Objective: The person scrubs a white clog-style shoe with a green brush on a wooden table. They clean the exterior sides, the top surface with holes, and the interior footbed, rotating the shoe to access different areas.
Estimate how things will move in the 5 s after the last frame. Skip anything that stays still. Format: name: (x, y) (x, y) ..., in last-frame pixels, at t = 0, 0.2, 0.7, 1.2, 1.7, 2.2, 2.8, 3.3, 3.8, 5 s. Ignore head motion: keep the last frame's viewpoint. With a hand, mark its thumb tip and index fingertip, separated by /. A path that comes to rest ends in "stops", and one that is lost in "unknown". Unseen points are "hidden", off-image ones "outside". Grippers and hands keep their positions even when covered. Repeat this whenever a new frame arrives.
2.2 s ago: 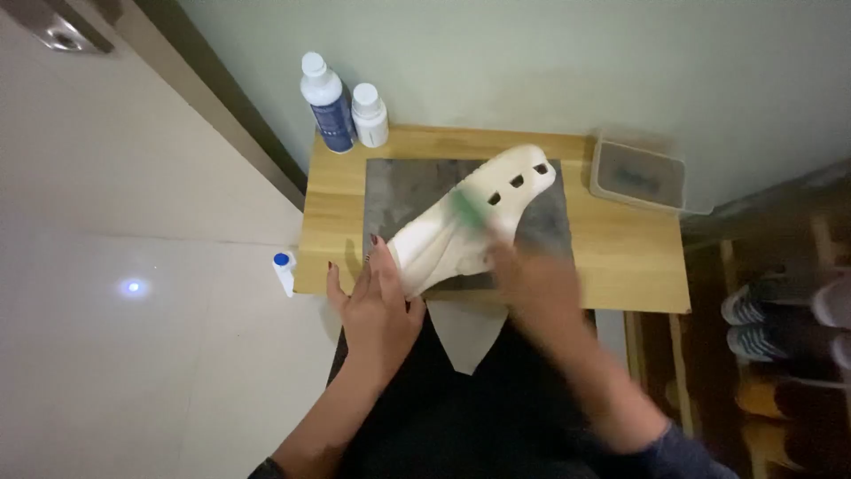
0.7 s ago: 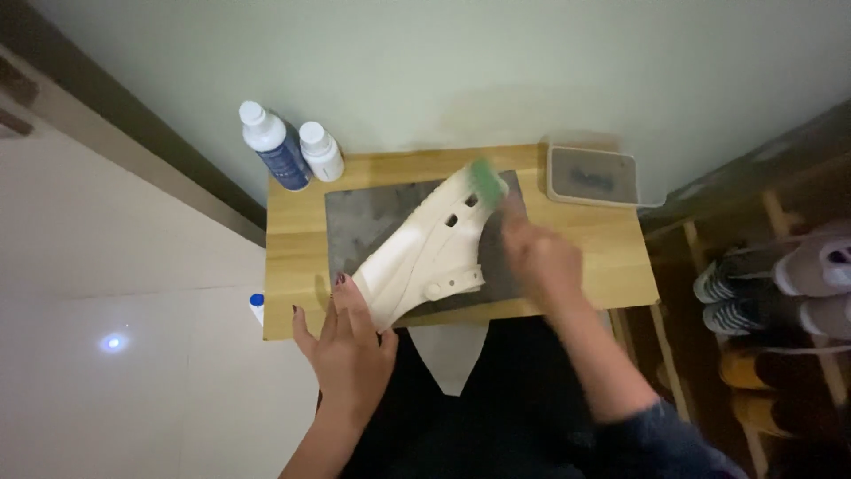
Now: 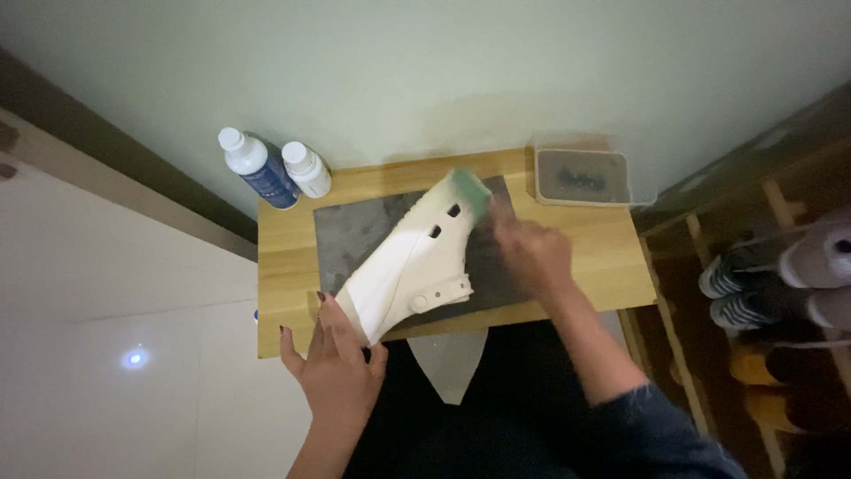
green scrub brush: (475, 196) (471, 188) (474, 183) (448, 206) (434, 221) (438, 222) (451, 214) (444, 221) (437, 237) (486, 197)
left hand: (376, 344)/(325, 299) (374, 339)/(325, 298) (373, 339)/(328, 298) (370, 339)/(324, 300) (369, 340)/(322, 303) (366, 341)/(321, 303) (371, 342)/(324, 300) (369, 343)/(322, 305) (348, 337)/(304, 290) (395, 325)/(374, 248)
right hand: (499, 229)/(494, 201) (497, 225)/(489, 200) (501, 221)/(487, 195) (474, 234)/(461, 219) (479, 239)/(450, 226) (471, 250)/(454, 233) (481, 230)/(493, 226) (475, 235)/(482, 230) (466, 260)/(476, 247) (505, 224)/(508, 233)

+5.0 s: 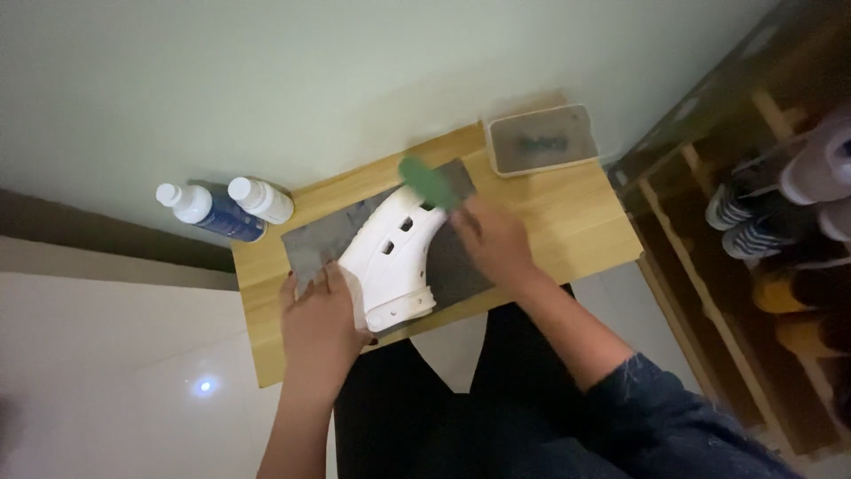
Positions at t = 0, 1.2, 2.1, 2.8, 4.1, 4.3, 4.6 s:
white clog shoe: (383, 263) (383, 263) (364, 283) (344, 272) (350, 262) stops
green scrub brush: (433, 188) (456, 198) (490, 213) (468, 217) (432, 225) stops
left hand: (367, 336)/(329, 266) (366, 338)/(331, 267) (332, 334)/(333, 274) (281, 280)/(297, 209) (332, 245)/(335, 240) stops
right hand: (457, 211)/(465, 219) (481, 219)/(482, 220) (517, 220)/(514, 227) (497, 247)/(486, 225) (454, 268)/(442, 249) (448, 260)/(435, 239) (449, 265)/(442, 259)

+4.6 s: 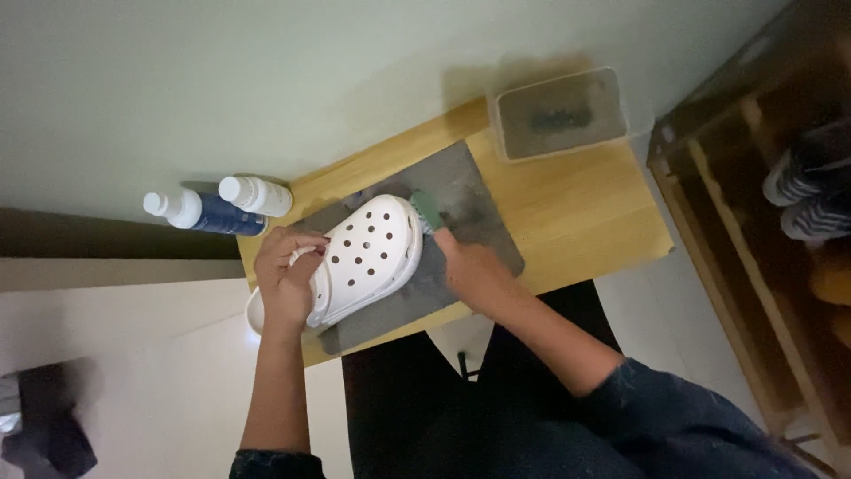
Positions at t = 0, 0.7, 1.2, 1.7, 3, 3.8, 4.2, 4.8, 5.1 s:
white clog shoe: (339, 266) (341, 265) (343, 264) (346, 263) (350, 255) (345, 260) (347, 270) (357, 280) (357, 285)
green scrub brush: (429, 217) (427, 191) (430, 199) (433, 198) (430, 192) (433, 194) (421, 210) (446, 198) (462, 202)
left hand: (322, 247)/(324, 241) (323, 248)/(327, 241) (323, 247)/(325, 242) (323, 248)/(325, 241) (321, 244)/(325, 239) (321, 248)/(324, 239) (301, 279)/(309, 231) (326, 244)/(332, 228) (333, 258)/(349, 231)
right hand: (448, 263)/(442, 254) (457, 235)/(448, 219) (457, 245)/(449, 226) (461, 236)/(451, 221) (459, 240)/(447, 214) (464, 236)/(452, 217) (451, 244)/(439, 230) (470, 231)/(462, 211) (490, 240)/(485, 231)

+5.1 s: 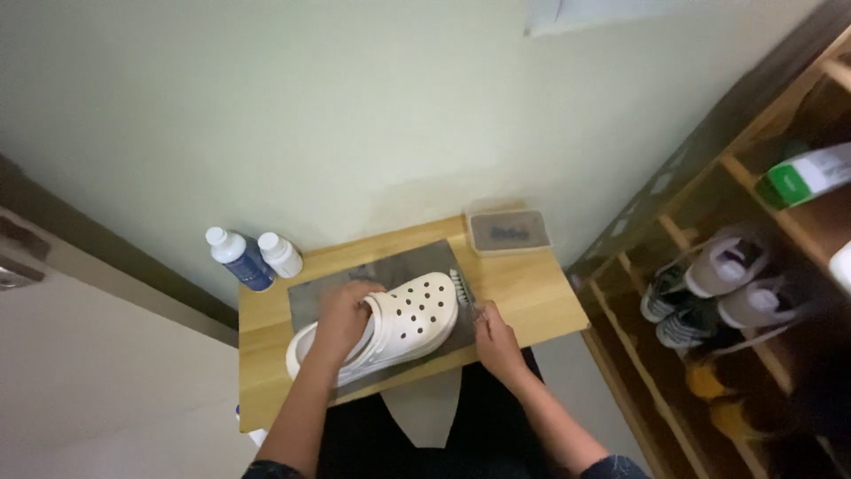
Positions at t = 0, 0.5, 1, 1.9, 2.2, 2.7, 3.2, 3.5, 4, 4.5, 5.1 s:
white clog shoe: (378, 330) (388, 338) stops
green scrub brush: (463, 291) (472, 303) (475, 309) (470, 298) (470, 298) (471, 300) (472, 302) (473, 303) (475, 322) (476, 308) (476, 298)
left hand: (367, 303)/(386, 286) (388, 325)/(403, 290) (413, 328)/(402, 295) (409, 330)/(400, 294) (411, 332)/(400, 297) (411, 333)/(401, 297) (411, 334)/(401, 297) (413, 333)/(402, 299) (411, 328)/(400, 298) stops

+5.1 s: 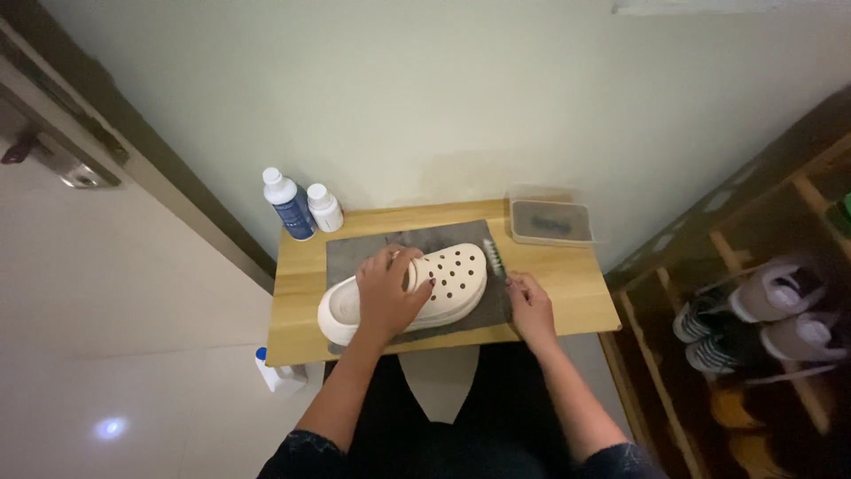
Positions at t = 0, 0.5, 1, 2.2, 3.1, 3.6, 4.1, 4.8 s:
white clog shoe: (404, 293) (403, 292) (403, 293) (404, 292) (415, 282) (421, 283) (419, 293) (427, 282)
green scrub brush: (496, 261) (491, 262) (491, 262) (490, 263) (487, 265) (485, 255) (478, 266) (486, 259)
left hand: (433, 280)/(420, 255) (429, 283)/(419, 254) (431, 281)/(419, 255) (428, 284)/(420, 254) (429, 279)/(418, 254) (412, 293)/(405, 268) (394, 293)/(397, 291) (423, 301)/(409, 273)
right hand: (511, 284)/(505, 278) (501, 284)/(497, 279) (502, 281)/(496, 280) (503, 288)/(498, 282) (507, 289)/(495, 281) (501, 282)/(493, 271) (498, 290)/(489, 283) (497, 286)/(493, 274)

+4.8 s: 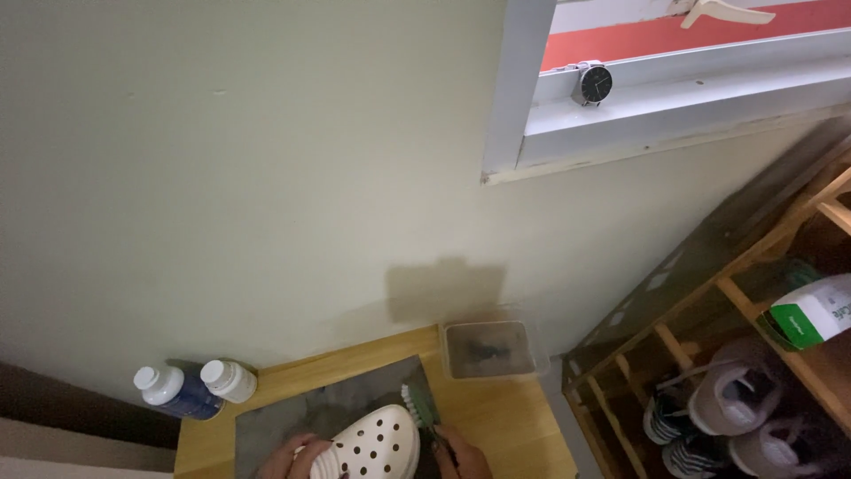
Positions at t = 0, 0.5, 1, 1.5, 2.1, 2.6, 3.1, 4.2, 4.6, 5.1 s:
white clog shoe: (355, 454) (355, 456) (351, 459) (350, 461) (345, 468) stops

